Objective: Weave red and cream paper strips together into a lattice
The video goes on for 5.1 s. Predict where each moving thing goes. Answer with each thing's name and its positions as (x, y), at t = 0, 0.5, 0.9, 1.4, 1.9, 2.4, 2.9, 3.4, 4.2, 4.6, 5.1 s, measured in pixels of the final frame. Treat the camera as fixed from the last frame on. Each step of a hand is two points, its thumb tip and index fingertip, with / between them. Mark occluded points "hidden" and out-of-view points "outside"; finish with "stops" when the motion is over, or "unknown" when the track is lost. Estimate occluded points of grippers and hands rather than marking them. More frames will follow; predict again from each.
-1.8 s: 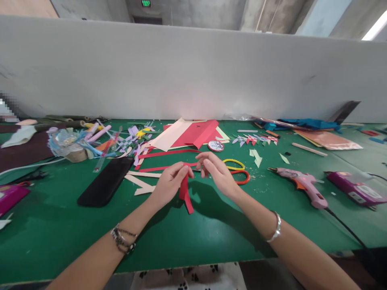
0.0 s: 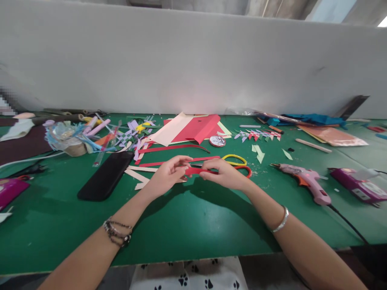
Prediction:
red paper strip: (195, 171) (196, 169) (195, 168) (194, 167) (194, 167) (194, 166) (195, 164) (193, 159) (192, 151) stops
left hand: (191, 168)/(193, 163) (193, 169)/(190, 169) (193, 169)/(189, 170) (193, 167)/(190, 171) (189, 165)/(191, 170) (188, 163)/(188, 168) (183, 159)/(184, 166) (174, 154)/(176, 161) (170, 149)/(172, 154) stops
right hand: (199, 174)/(207, 182) (198, 174)/(210, 179) (197, 173)/(207, 182) (198, 169)/(205, 182) (198, 170)/(205, 182) (198, 174)/(205, 178) (201, 173)/(204, 168) (207, 167)/(205, 169) (213, 153)/(214, 155) (214, 151)/(214, 154) (214, 149)/(218, 154)

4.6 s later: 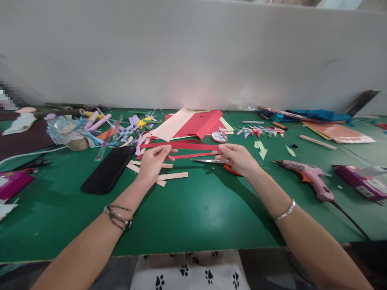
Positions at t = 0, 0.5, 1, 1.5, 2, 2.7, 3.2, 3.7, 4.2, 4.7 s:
red paper strip: (194, 147) (195, 145) (196, 145) (197, 163) (178, 190) (186, 178) (180, 178) (178, 184) (164, 184) (149, 185)
red paper strip: (163, 143) (163, 143) (163, 143) (163, 143) (163, 143) (163, 143) (163, 143) (163, 143) (173, 143) (198, 139)
left hand: (172, 145)/(174, 149) (171, 145)/(174, 149) (172, 145)/(174, 150) (199, 164)/(198, 170) (199, 169)/(196, 183) (191, 177)/(184, 193) (176, 179)/(166, 196) (166, 185)/(158, 200) (149, 182)/(143, 194) (177, 155)/(171, 134)
right hand: (216, 147)/(217, 150) (217, 144)/(220, 149) (220, 143)/(222, 147) (203, 160)/(204, 167) (198, 156)/(209, 169) (204, 156)/(218, 167) (208, 155)/(221, 167) (200, 150)/(209, 159) (190, 142)/(187, 143) (205, 138)/(195, 139)

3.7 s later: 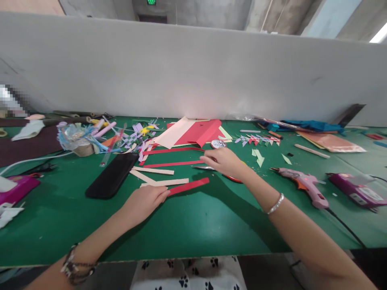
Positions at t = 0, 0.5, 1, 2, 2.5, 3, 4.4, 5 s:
red paper strip: (180, 189) (167, 189) (153, 190) stops
red paper strip: (177, 150) (176, 150) (200, 147) (194, 178) (194, 181) (195, 183) (204, 165) (205, 163)
left hand: (169, 190)/(161, 205) (152, 187)/(146, 199) (180, 161)/(175, 142) (198, 159)/(205, 164) (203, 166)/(197, 172) (206, 172)/(204, 176) (202, 170)/(196, 177) (146, 159)/(143, 151)
right hand: (201, 158)/(209, 165) (191, 150)/(188, 150) (206, 146)/(197, 147) (198, 166)/(191, 169) (204, 158)/(196, 163) (204, 159)/(197, 158) (215, 151)/(213, 148) (218, 151)/(217, 148)

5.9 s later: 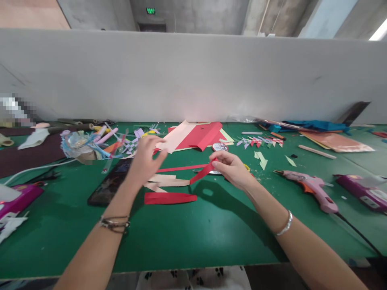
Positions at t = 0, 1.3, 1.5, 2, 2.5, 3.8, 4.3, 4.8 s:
red paper strip: (203, 172) (198, 186) (199, 183) (201, 179) (198, 176) (198, 173) (198, 169) (196, 159)
left hand: (165, 149)/(166, 144) (203, 178)/(206, 190) (202, 178)/(203, 190) (198, 179)/(195, 189) (193, 174)/(190, 182) (194, 172)/(194, 181) (190, 168)/(190, 178) (175, 158)/(178, 166)
right hand: (211, 164)/(210, 160) (207, 169)/(208, 168) (210, 166)/(210, 166) (204, 177)/(203, 181) (203, 177)/(199, 175) (201, 173)/(199, 179) (204, 171)/(203, 177) (216, 162)/(217, 168)

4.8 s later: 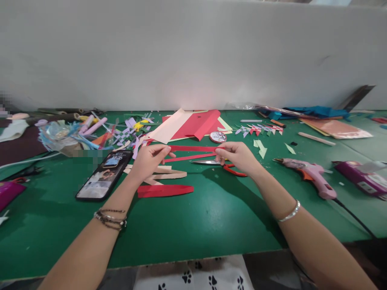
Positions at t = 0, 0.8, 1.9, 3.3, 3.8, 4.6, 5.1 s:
red paper strip: (165, 191) (165, 191) (165, 191) (165, 191) (165, 191) (175, 184) (172, 171)
red paper strip: (193, 149) (196, 149) (186, 176) (183, 196) (192, 201) (186, 189) (180, 177)
red paper strip: (178, 160) (178, 160) (178, 160) (178, 160) (174, 161) (173, 161) (192, 133)
left hand: (170, 148)/(173, 157) (170, 147)/(173, 149) (207, 175)/(197, 190) (174, 198)/(160, 225) (190, 228)/(198, 205) (178, 212)/(188, 199) (175, 191)/(183, 186)
right hand: (214, 151)/(216, 158) (222, 143)/(225, 154) (207, 147)/(211, 157) (206, 173)/(211, 179) (191, 160)/(187, 154) (185, 162)/(179, 158) (190, 133)/(189, 137)

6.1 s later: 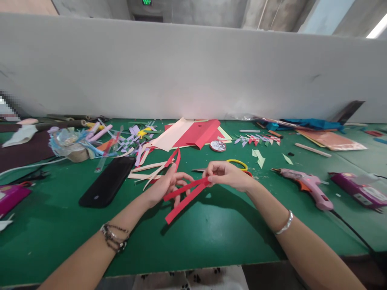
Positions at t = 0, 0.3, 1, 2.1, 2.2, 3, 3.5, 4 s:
red paper strip: (189, 196) (186, 204) (187, 199) (193, 177) stops
left hand: (185, 166)/(194, 185) (202, 191)/(203, 202) (198, 187)/(195, 197) (188, 178)/(187, 188) (186, 174)/(184, 184) (191, 179)/(190, 185) (190, 178)/(190, 181) (188, 177)/(191, 180)
right hand: (205, 181)/(212, 178) (202, 183)/(202, 177) (197, 181)/(195, 177) (199, 181)/(204, 187) (201, 179)/(206, 187) (192, 183)/(196, 192) stops

